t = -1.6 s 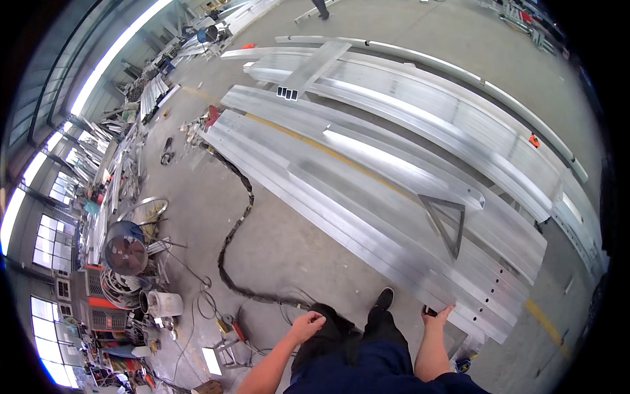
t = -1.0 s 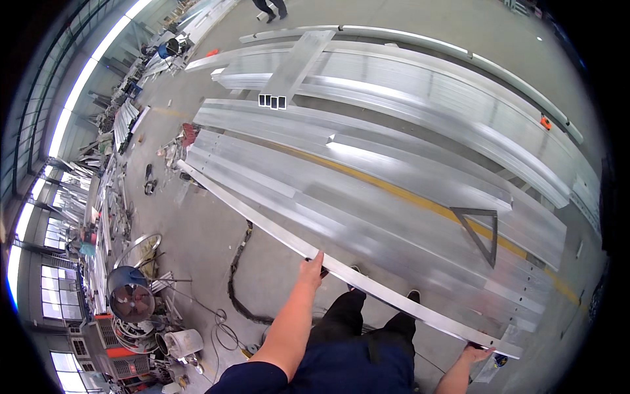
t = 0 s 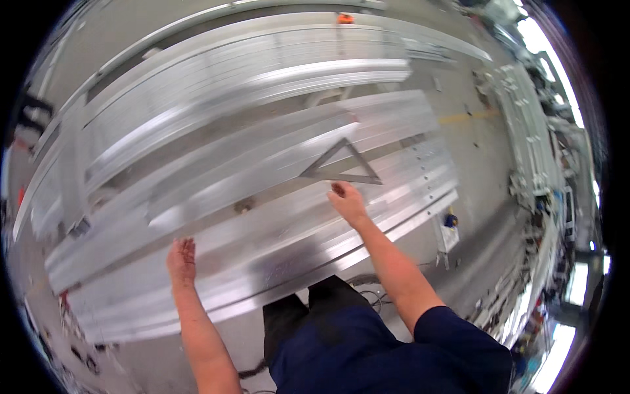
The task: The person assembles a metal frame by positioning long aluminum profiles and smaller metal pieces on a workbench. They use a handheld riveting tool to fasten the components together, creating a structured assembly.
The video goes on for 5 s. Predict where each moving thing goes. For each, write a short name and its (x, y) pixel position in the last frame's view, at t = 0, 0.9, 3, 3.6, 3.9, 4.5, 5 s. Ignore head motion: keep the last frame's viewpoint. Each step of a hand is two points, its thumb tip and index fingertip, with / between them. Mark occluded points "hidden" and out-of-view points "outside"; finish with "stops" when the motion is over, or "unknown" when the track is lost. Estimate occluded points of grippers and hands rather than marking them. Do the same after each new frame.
long aluminum square tube: (231, 202) (259, 192) (588, 153) (391, 317) (271, 334) (217, 339) (204, 338)
long aluminum square tube with drilled holes: (228, 195) (254, 182) hidden (358, 283) (269, 306) (234, 315) (227, 312)
left hand: (177, 241)/(181, 238) (176, 221)/(182, 218) (574, 211)/(600, 168) (265, 326)/(268, 317) (209, 336)/(197, 328) (177, 337)/(158, 338) (183, 323)/(186, 320)
right hand: (330, 193)/(333, 184) (309, 201)/(304, 182) unknown

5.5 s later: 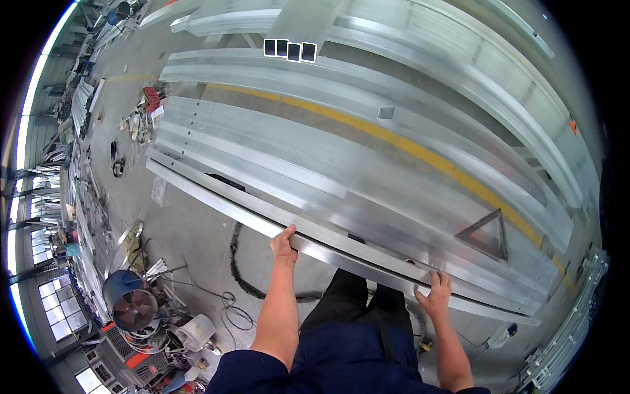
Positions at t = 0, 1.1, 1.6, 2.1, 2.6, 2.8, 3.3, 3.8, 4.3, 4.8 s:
long aluminum square tube: (349, 265) (456, 332) stops
long aluminum square tube with drilled holes: (352, 248) (353, 236) (398, 254) (501, 313) hidden hidden (471, 280) (431, 249) (452, 250) (390, 200)
left hand: (294, 226)/(291, 225) (286, 209)/(293, 210) (294, 211)/(320, 206) unknown
right hand: (421, 290)/(435, 274) (426, 278)/(437, 262) (436, 290)/(451, 283) unknown

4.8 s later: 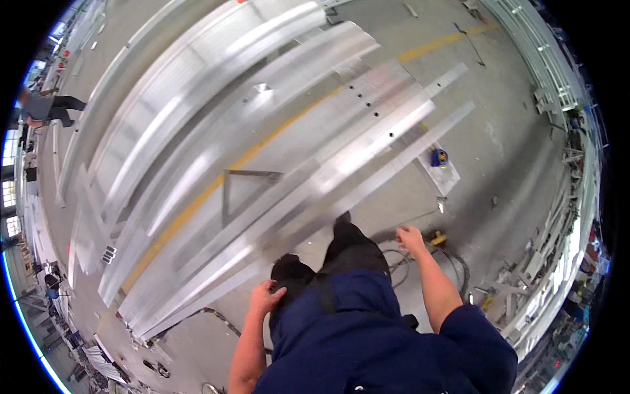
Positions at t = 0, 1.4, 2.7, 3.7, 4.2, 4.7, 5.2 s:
long aluminum square tube: (295, 239) (295, 239) (282, 258) (208, 309) stops
short aluminum square tube: (81, 225) (81, 225) (81, 225) (81, 225) (81, 225) (81, 225) (97, 234)
silver handheld welding gun with cable: hidden (161, 355) (161, 355) (239, 358) (296, 351) (245, 364) (147, 314)
left hand: (285, 290)/(275, 284) (296, 353)/(299, 352) (160, 346)/(165, 341) outside outside (188, 358)/(188, 356) (106, 253)/(115, 252)
right hand: (394, 229)/(392, 232) (331, 261)/(331, 257) (240, 370)/(246, 368) (276, 357)/(281, 354) (294, 358)/(299, 353) (275, 368)/(282, 362) (165, 332)/(161, 317)

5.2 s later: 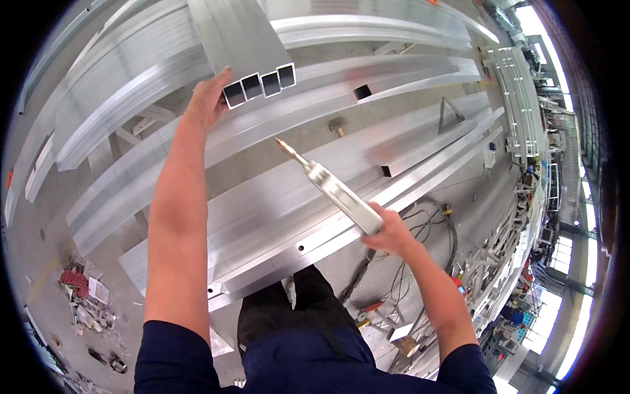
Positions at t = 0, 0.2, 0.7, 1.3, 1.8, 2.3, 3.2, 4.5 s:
long aluminum square tube with drilled holes: (418, 174) (418, 174) (418, 174) (396, 195) (388, 197) (391, 196) (385, 191) (375, 198)
short aluminum square tube: (209, 34) (182, 54) (101, 310) (126, 360) (155, 389) (177, 377) (151, 346) (149, 313)
silver handheld welding gun with cable: (343, 197) (305, 173) (315, 165) (314, 156) stops
left hand: (226, 67)/(233, 80) (187, 79)/(196, 82) (183, 282)/(163, 259) (211, 314)/(194, 305) (225, 339)/(210, 333) (221, 319)/(202, 309) (218, 285)/(210, 271) (227, 282)/(219, 274)
right hand: (364, 236)/(361, 206) (332, 210)/(333, 184) (341, 209)/(341, 184) (282, 268)/(266, 256) (279, 259)/(269, 247) (284, 263)/(273, 253) (272, 258)/(262, 250) (246, 274)/(232, 259)

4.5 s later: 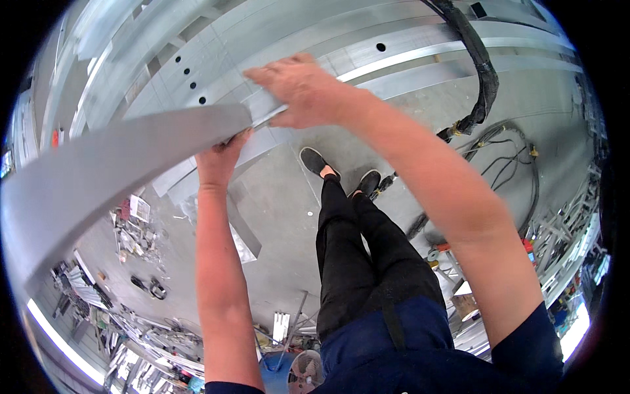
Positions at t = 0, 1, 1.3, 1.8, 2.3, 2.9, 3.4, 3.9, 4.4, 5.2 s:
long aluminum square tube with drilled holes: (468, 34) (477, 30) (488, 29) stops
short aluminum square tube: (113, 163) outside outside outside (103, 130) (111, 218) (140, 241) (85, 207) (81, 189) (108, 241)
silver handheld welding gun with cable: outside outside outside outside outside outside outside (467, 202) (369, 208) (340, 136)
left hand: (251, 132)/(239, 120) (255, 143)/(236, 140) (254, 129)/(229, 111) (249, 129)/(230, 106) (248, 126)/(237, 112) (245, 136)/(232, 118) (248, 142)/(233, 120) (249, 133)/(236, 118) (251, 132)/(240, 118) (253, 133)/(244, 112)
right hand: (278, 110)/(252, 76) (264, 121)/(258, 107) (266, 115)/(256, 106) (266, 118)/(254, 107) (254, 121)/(227, 98) outside outside (460, 241)/(448, 208) (374, 256)/(370, 217) (352, 174)/(340, 172)

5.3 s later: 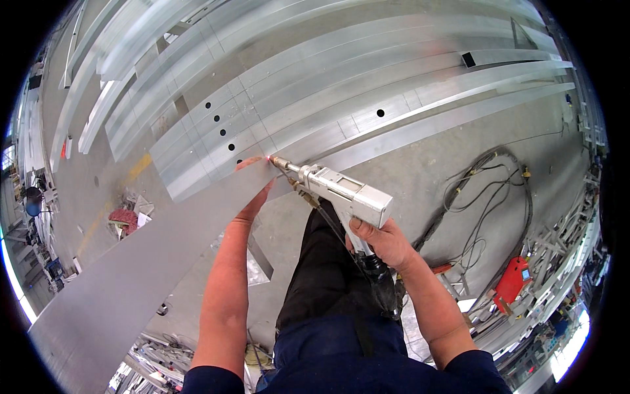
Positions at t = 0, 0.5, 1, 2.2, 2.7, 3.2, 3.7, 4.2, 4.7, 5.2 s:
short aluminum square tube: (143, 261) (142, 258) (141, 258) (145, 257) (147, 266) (144, 263) (141, 256) (129, 257) (133, 204) (133, 204)
silver handheld welding gun with cable: (346, 195) (344, 193) (348, 195) (350, 195) (348, 191) (348, 189) (350, 200) (362, 213) (463, 288) (565, 281)
left hand: (273, 177)/(267, 160) (275, 176)/(267, 165) (269, 172)/(262, 160) (250, 203)/(227, 175) (249, 200)/(234, 180) (247, 200)/(235, 177) (247, 198)/(236, 175) (246, 196)/(232, 181) (386, 301)/(392, 275) (477, 379)/(478, 373)
right hand: (352, 222)/(343, 218) (349, 222)/(343, 225) (355, 224)/(346, 227) (353, 225)/(345, 224) (351, 220)/(344, 214) (354, 217)/(345, 218) (356, 226)/(348, 225) (367, 244)/(360, 232) (447, 314)/(457, 288) (556, 302)/(550, 283)

